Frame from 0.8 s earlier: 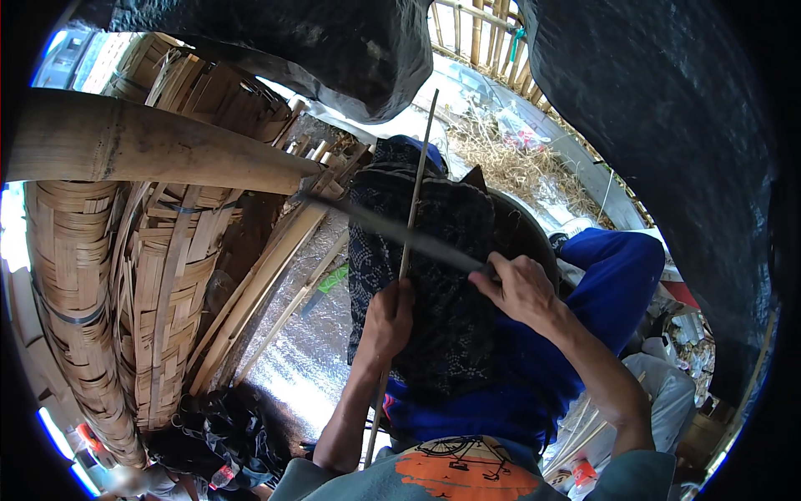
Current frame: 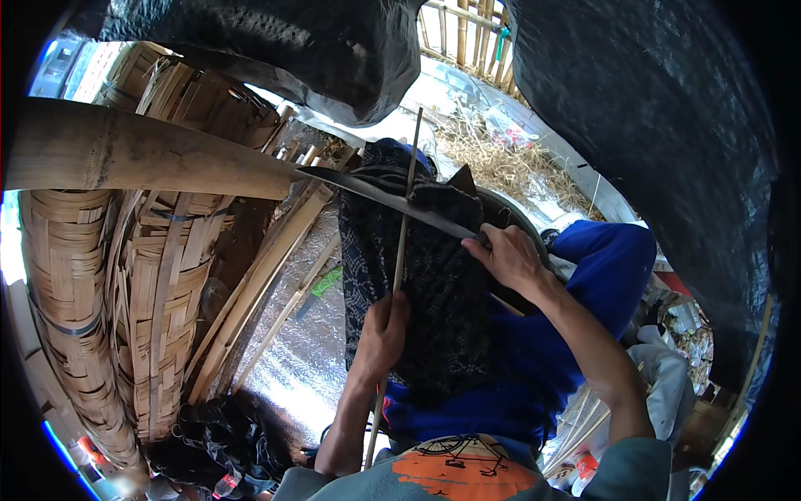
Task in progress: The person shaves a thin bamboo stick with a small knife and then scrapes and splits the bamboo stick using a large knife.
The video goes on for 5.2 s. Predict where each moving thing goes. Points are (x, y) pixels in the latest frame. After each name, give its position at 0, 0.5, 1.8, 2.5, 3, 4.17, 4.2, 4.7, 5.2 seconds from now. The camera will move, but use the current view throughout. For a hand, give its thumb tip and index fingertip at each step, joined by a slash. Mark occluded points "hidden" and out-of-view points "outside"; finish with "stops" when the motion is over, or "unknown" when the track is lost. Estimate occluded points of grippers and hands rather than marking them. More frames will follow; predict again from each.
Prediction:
thin bamboo stick: (398, 278) (389, 281) (396, 293) (405, 289) (396, 290) (407, 280) (408, 280) (407, 285) (403, 295)
large long-bladed knife: (411, 209) (400, 260) (447, 195) (457, 200) (448, 223) (431, 257) (432, 257) (423, 243) (413, 249)
left hand: (398, 296)/(401, 322) (386, 300)/(396, 328) (396, 316)/(390, 325) (402, 316)/(396, 327) (395, 307)/(393, 326) (393, 296)/(388, 330) (394, 295)/(389, 329) (399, 300)/(394, 337) (389, 320)/(380, 352)
right hand: (468, 255)/(488, 253) (461, 267)/(482, 261) (497, 258)/(500, 241) (521, 253)/(518, 231) (514, 279)/(512, 259) (504, 305)/(515, 292) (502, 306)/(513, 293) (483, 281)/(498, 276) (476, 282)/(488, 277)

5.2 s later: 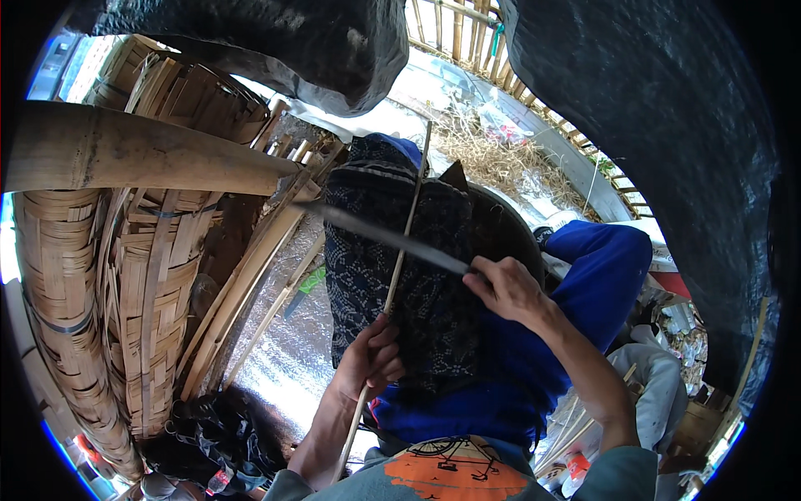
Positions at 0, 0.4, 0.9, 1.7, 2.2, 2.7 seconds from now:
thin bamboo stick: (392, 291) (386, 315) (391, 301) (394, 279) (424, 273) (393, 253)
large long-bladed knife: (403, 243) (422, 211) (409, 237) (434, 203) (454, 143) (434, 204)
left hand: (377, 315)/(368, 349) (366, 348)/(363, 385) (385, 322)/(385, 355) (390, 306)/(390, 338) (400, 341)/(399, 366) (389, 285)/(379, 303)
right hand: (467, 277)/(480, 272) (464, 261)/(480, 261) (467, 279)/(484, 281) (461, 269)/(475, 274) (435, 201)/(448, 213) (500, 258)/(510, 275)

